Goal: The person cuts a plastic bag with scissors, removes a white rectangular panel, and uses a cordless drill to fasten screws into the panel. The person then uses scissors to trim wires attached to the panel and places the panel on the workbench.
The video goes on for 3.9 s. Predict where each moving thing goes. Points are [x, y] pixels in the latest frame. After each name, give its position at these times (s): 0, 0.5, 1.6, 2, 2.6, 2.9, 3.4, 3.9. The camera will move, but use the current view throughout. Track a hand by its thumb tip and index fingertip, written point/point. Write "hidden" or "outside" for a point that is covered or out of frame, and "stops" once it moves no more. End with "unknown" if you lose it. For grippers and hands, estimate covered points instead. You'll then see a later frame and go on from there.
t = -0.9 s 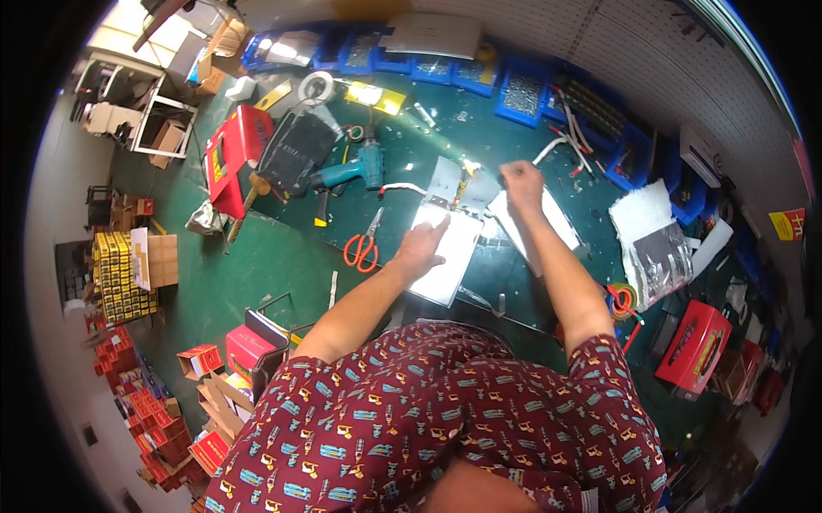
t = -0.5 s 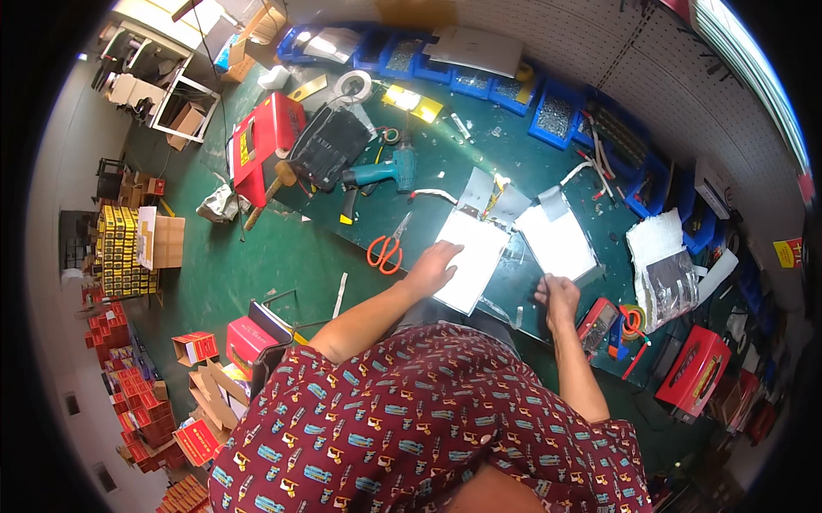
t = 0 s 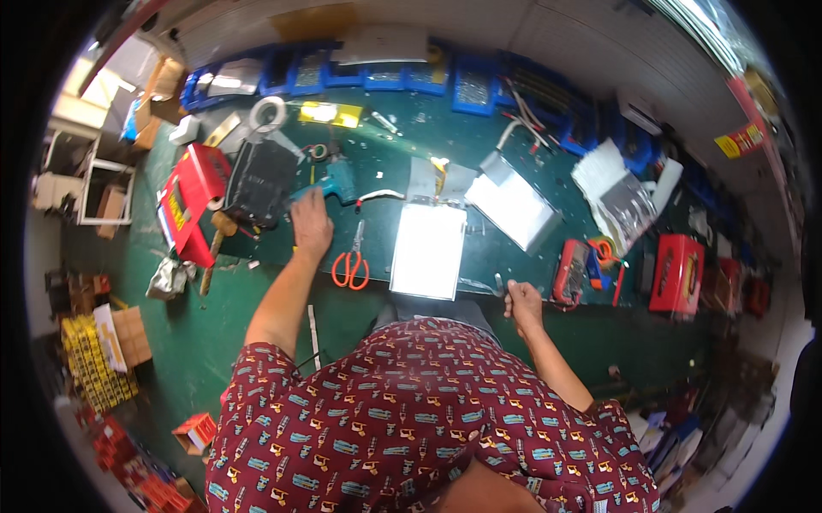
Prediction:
teal cordless drill: [338, 180] [341, 180] [424, 246] [420, 242] [365, 283] [325, 318] [312, 341] [309, 340]
left hand: [325, 220]/[319, 189] [320, 196]/[324, 165] [424, 270]/[411, 255] [434, 263]/[421, 256] [392, 295]/[384, 283] [365, 323]/[357, 309] [348, 338]/[339, 325] [349, 334]/[340, 325]
right hand: [511, 282]/[510, 293] [511, 337]/[513, 348] [457, 235]/[459, 243] [451, 279]/[441, 272] [412, 318]/[407, 309] [385, 339]/[374, 327] [375, 350]/[359, 339] [367, 328]/[358, 310]

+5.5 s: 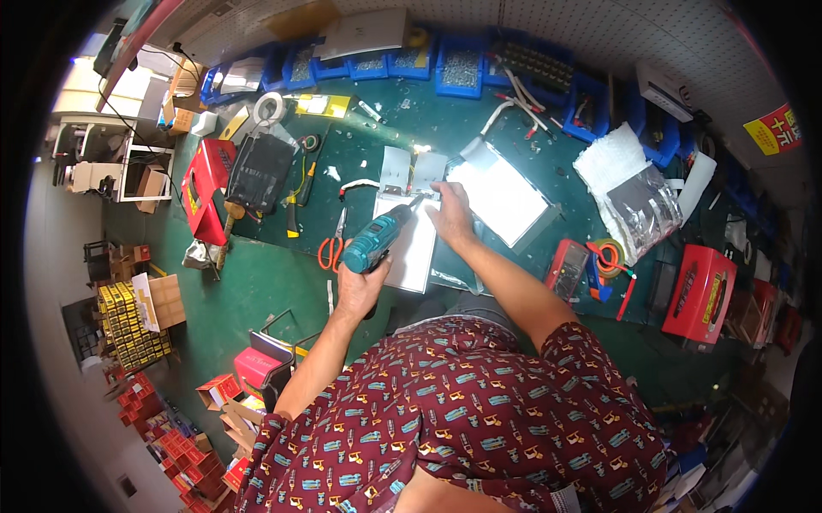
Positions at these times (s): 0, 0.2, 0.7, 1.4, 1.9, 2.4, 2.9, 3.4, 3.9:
teal cordless drill: [374, 240] [377, 236] [396, 226] [391, 219] [396, 223] [362, 251] [345, 276] [292, 273] [305, 275]
left hand: [389, 258]/[379, 242] [390, 255]/[375, 241] [378, 241]/[373, 228] [395, 241]/[379, 228] [392, 246]/[379, 230] [375, 271]/[366, 255] [370, 286]/[360, 269] [297, 284]/[318, 286] [303, 259]/[339, 270]
right hand: [428, 208]/[434, 186] [427, 208]/[429, 189] [426, 205]/[430, 190] [424, 205]/[428, 190] [425, 205]/[429, 190] [424, 206]/[425, 191] [425, 201]/[427, 193] [344, 231]/[335, 217] [288, 266]/[281, 252]

